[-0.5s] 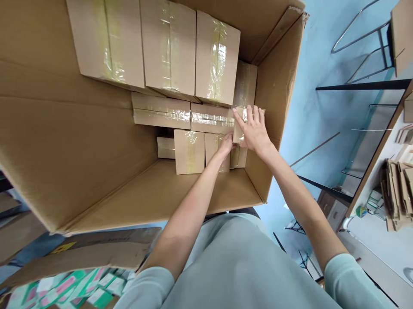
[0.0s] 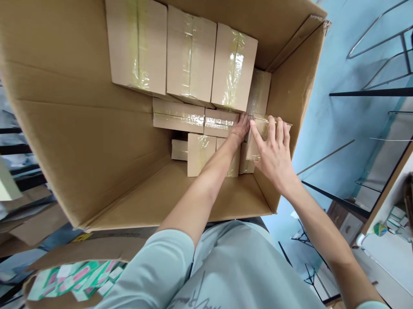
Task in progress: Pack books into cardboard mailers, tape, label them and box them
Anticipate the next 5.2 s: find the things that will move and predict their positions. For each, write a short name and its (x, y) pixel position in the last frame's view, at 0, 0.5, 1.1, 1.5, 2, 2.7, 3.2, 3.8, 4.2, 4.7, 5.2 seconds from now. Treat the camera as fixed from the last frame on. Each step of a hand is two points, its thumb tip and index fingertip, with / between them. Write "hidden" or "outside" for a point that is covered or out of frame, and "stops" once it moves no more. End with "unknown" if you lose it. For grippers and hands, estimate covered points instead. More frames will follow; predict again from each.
small taped cardboard mailer with white label: (265, 140) (276, 143) (269, 157) (266, 148) (254, 130) (256, 134) stops
narrow taped cardboard mailer: (225, 127) (223, 124) (229, 127) (218, 122) (222, 122) (220, 123) (224, 127) stops
large open cardboard carton: (177, 112) (177, 112) (177, 112) (177, 112) (177, 112) (177, 112) (177, 112) (107, 159) (125, 160) (169, 151) (147, 113)
right hand: (247, 153)/(249, 121) (260, 162)/(265, 122) (263, 174)/(262, 139) (256, 162)/(255, 128) (243, 140)/(247, 117) (234, 138)/(239, 126) (235, 150)/(240, 140) (209, 206)/(212, 201) (210, 203)/(214, 203) (210, 202)/(215, 200) (212, 205)/(215, 204)

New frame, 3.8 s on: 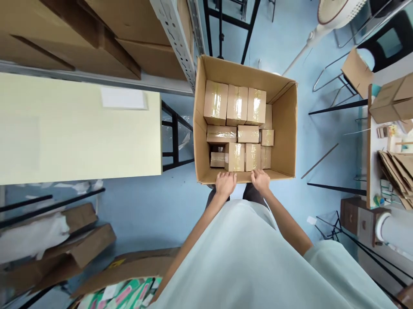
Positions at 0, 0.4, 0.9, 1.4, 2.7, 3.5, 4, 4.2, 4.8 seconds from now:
large open cardboard carton: (244, 124) (245, 126) (249, 127) (240, 118) (239, 118) (241, 119) (240, 118) (241, 122) (244, 129)
left hand: (236, 173)/(234, 175) (231, 175)/(227, 177) (231, 176)/(228, 176) (230, 176)/(228, 180) (231, 176)/(230, 180) (231, 176)/(229, 179) (231, 177)/(229, 180) (231, 178)/(230, 179) (199, 192)/(198, 193)
right hand: (253, 172)/(252, 173) (253, 171)/(253, 174) (253, 171)/(253, 173) (254, 174)/(254, 176) (254, 173)/(254, 176) (253, 172)/(254, 175) (255, 173)/(255, 176) (255, 173)/(256, 175) (210, 195)/(212, 187)

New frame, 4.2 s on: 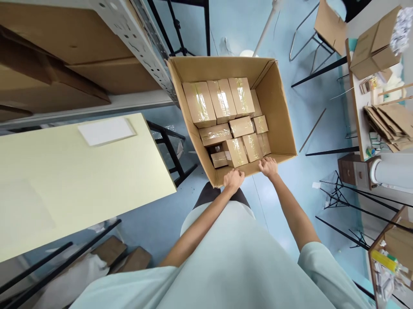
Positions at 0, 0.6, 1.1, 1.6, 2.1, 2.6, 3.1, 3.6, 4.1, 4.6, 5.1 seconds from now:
large open cardboard carton: (232, 118) (237, 126) stops
left hand: (241, 173)/(240, 175) (222, 195)/(221, 196) (165, 273)/(164, 273) outside unknown
right hand: (260, 162)/(261, 164) (232, 195)/(230, 187) (183, 281)/(174, 278) outside unknown

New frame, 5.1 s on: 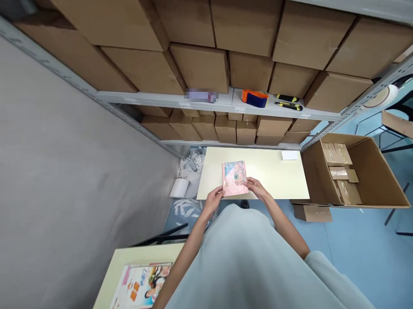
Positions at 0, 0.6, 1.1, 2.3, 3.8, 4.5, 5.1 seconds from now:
pink paperback book: (235, 178) (245, 165) (245, 153) (245, 155) (241, 155) (245, 161) (238, 165)
left hand: (226, 191)/(226, 188) (236, 167)/(236, 167) (234, 155)/(235, 153) (232, 162)/(234, 153) (251, 165)/(248, 164) (244, 164)/(243, 168) (223, 169)/(230, 166)
right hand: (243, 184)/(243, 182) (255, 168)/(253, 168) (260, 159)/(254, 156) (263, 162)/(256, 158) (245, 177)/(250, 159) (254, 174)/(255, 161) (262, 172)/(256, 169)

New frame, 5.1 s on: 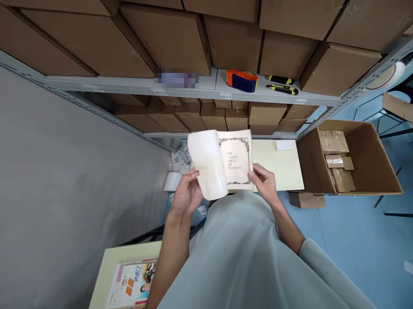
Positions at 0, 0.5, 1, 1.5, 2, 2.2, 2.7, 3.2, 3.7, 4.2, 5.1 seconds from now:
left hand: (200, 170)/(210, 165) (210, 173)/(213, 172) (225, 174)/(227, 174) (235, 178)/(228, 173) (227, 177)/(228, 170) (227, 178)/(228, 175) (213, 176)/(212, 179) (204, 171)/(203, 167) (231, 178)/(226, 176) (214, 170)/(214, 172) (193, 171)/(202, 164)
right hand: (248, 172)/(241, 167) (243, 176)/(239, 164) (230, 187)/(235, 163) (225, 196)/(234, 163) (226, 194)/(232, 165) (221, 201)/(229, 167) (227, 191)/(233, 167) (243, 186)/(242, 165) (222, 198)/(233, 165) (243, 183)/(245, 163) (251, 179)/(249, 165)

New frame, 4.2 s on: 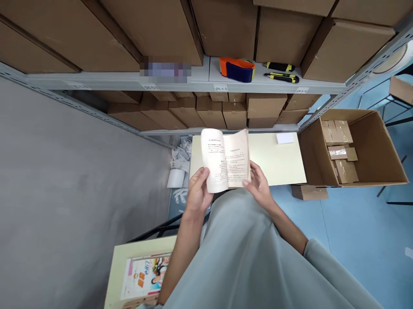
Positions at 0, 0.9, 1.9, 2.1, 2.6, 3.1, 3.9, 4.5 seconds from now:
pink paperback book: (226, 160) (218, 161) (219, 162) (213, 164) (209, 167) (218, 163) (222, 161) (221, 161)
left hand: (211, 168)/(213, 170) (189, 171)/(198, 163) (186, 178)/(194, 176) (172, 182)/(181, 179) (158, 195)/(169, 188) (166, 191)/(183, 173) (170, 187)/(190, 169) (172, 186)/(184, 173)
right hand: (243, 181)/(245, 160) (252, 177)/(249, 161) (244, 180)/(242, 163) (245, 184)/(243, 166) (246, 193)/(245, 170) (243, 194)/(245, 170) (246, 192)/(246, 168) (252, 188)/(250, 169)

